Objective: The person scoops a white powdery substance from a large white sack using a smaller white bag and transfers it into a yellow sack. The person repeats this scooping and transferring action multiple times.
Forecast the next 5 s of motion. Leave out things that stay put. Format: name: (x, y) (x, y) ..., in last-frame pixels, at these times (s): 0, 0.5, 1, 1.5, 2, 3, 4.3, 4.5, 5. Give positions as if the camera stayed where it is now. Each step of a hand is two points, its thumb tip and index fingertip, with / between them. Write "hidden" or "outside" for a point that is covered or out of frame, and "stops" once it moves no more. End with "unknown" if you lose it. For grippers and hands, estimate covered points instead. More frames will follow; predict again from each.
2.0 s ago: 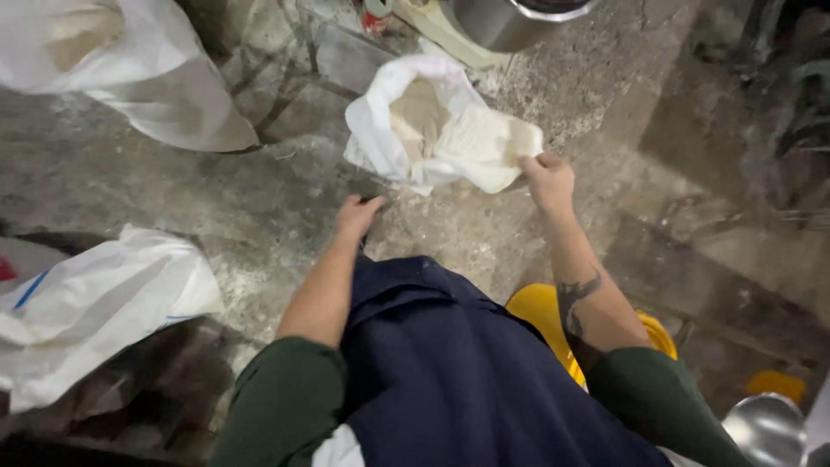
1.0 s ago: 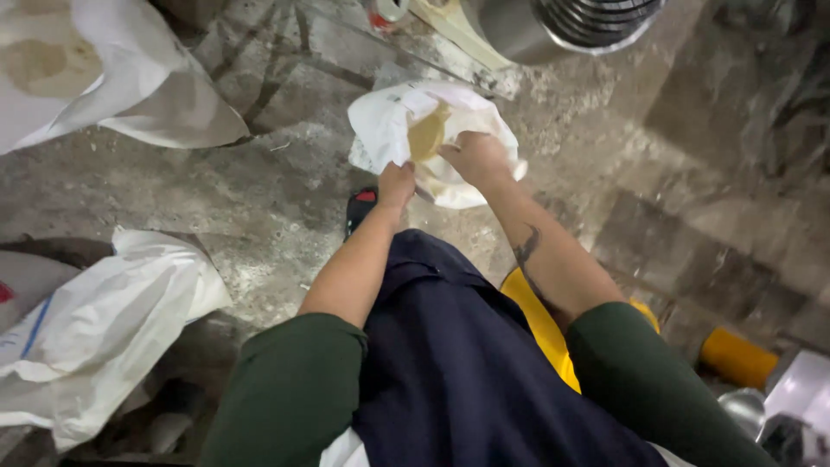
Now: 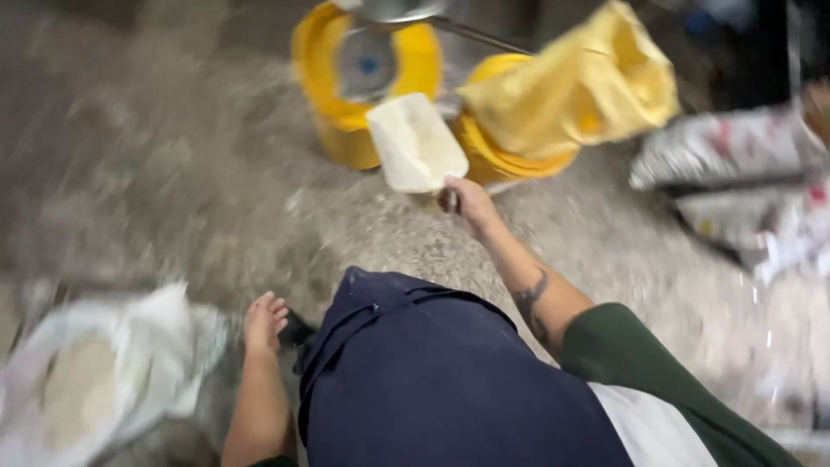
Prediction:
white plastic scoop: (415, 143) (702, 137) (662, 78) (585, 101) (611, 89) (602, 100) hidden hidden hidden
yellow sack: (577, 91) (577, 91) (586, 75) (580, 79) (616, 51) (604, 72) (631, 66) (616, 76) (630, 42)
left hand: (271, 292)/(274, 290) (434, 158)/(430, 158) (612, 55)/(581, 33) (533, 53)/(530, 50) (594, 32)/(571, 9) (571, 61)/(558, 47) (619, 68)/(614, 55) (592, 82)/(586, 76) (596, 63)/(584, 50)
right hand: (454, 180)/(446, 191) (719, 164)/(697, 181) (709, 69)/(695, 90) (552, 101)/(553, 106) (573, 92)/(581, 93) (576, 95)/(579, 90) (575, 102)/(577, 90) (561, 115)/(559, 102) (563, 101)/(558, 99)

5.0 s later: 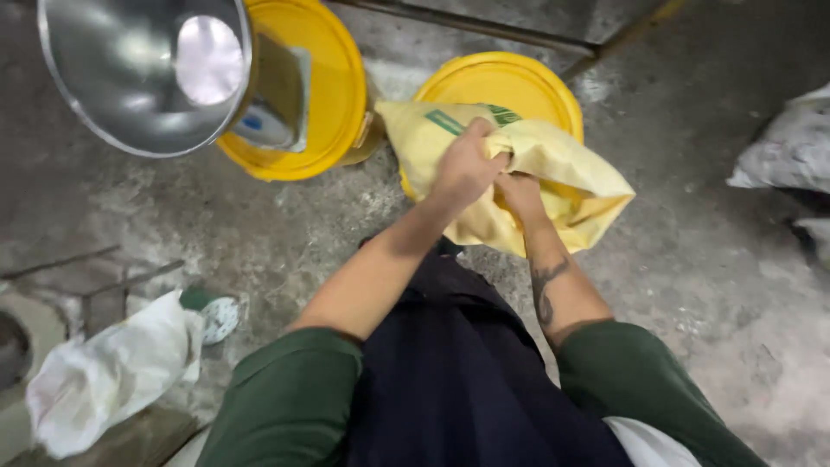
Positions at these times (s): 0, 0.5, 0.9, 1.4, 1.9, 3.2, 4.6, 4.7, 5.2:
white plastic scoop: hidden (552, 184) (578, 158) (342, 196) (51, 344) (45, 387) (324, 241) (450, 261) (512, 166)
yellow sack: (506, 175) (501, 193) (449, 211) (372, 260) stops
left hand: (501, 158)/(490, 132) (514, 124)/(488, 111) (469, 126)/(453, 104) (260, 337)/(257, 329) outside outside (254, 389)/(256, 385) (256, 361)/(257, 358) (444, 174)/(379, 126)
right hand: (491, 173)/(495, 161) (589, 226)/(583, 210) (631, 225)/(621, 195) (420, 242)/(396, 208) (81, 339)/(77, 329) (62, 399)/(49, 392) (388, 302)/(395, 298) (499, 327)/(506, 320) (479, 177)/(509, 176)

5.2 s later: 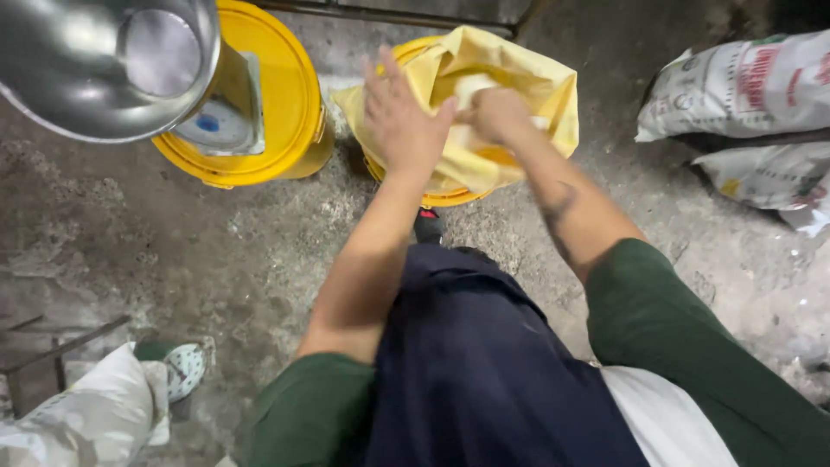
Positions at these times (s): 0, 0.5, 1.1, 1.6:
yellow sack: (467, 110) (460, 112) (454, 126) (453, 104)
left hand: (432, 106)/(370, 66) (398, 106)/(375, 85) (442, 133)/(415, 91) (408, 81)/(392, 71)
right hand: (456, 118)/(480, 116) (417, 95)/(420, 75) (449, 145)/(440, 109) (453, 102)/(455, 96)

